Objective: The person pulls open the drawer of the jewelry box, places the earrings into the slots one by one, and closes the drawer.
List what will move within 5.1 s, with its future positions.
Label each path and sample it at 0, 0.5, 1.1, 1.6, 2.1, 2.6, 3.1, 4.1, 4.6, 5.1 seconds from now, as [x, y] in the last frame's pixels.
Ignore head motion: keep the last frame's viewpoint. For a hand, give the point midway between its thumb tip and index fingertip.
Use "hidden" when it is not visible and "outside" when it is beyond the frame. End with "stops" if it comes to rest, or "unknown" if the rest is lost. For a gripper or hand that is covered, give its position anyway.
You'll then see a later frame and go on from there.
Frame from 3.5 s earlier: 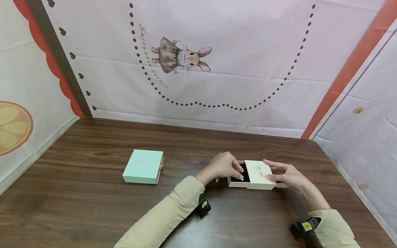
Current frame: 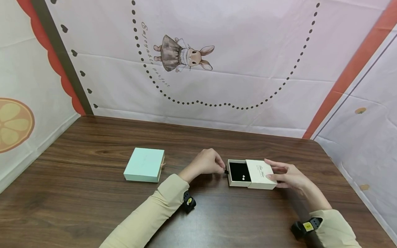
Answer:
small gold pearl earring: hidden [231, 166] [237, 164] [243, 164] [246, 167] [247, 168] [246, 168] stops
left hand: [221, 171] [228, 166] [235, 164] [240, 165] [244, 168] [246, 170] [245, 170] stops

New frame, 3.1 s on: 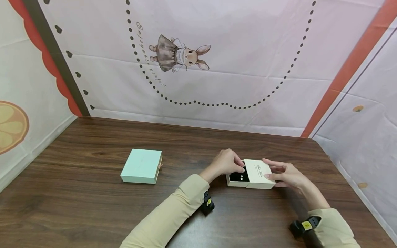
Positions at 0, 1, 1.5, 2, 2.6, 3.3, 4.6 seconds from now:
left hand: [243, 170] [241, 168] [241, 169] [240, 170] [236, 167] [228, 168] [225, 173]

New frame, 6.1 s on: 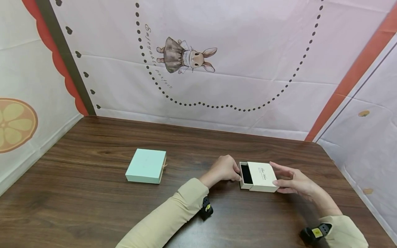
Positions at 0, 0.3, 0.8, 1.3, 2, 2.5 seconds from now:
left hand: [239, 178] [241, 179] [246, 180] [246, 180] [243, 176] [234, 169]

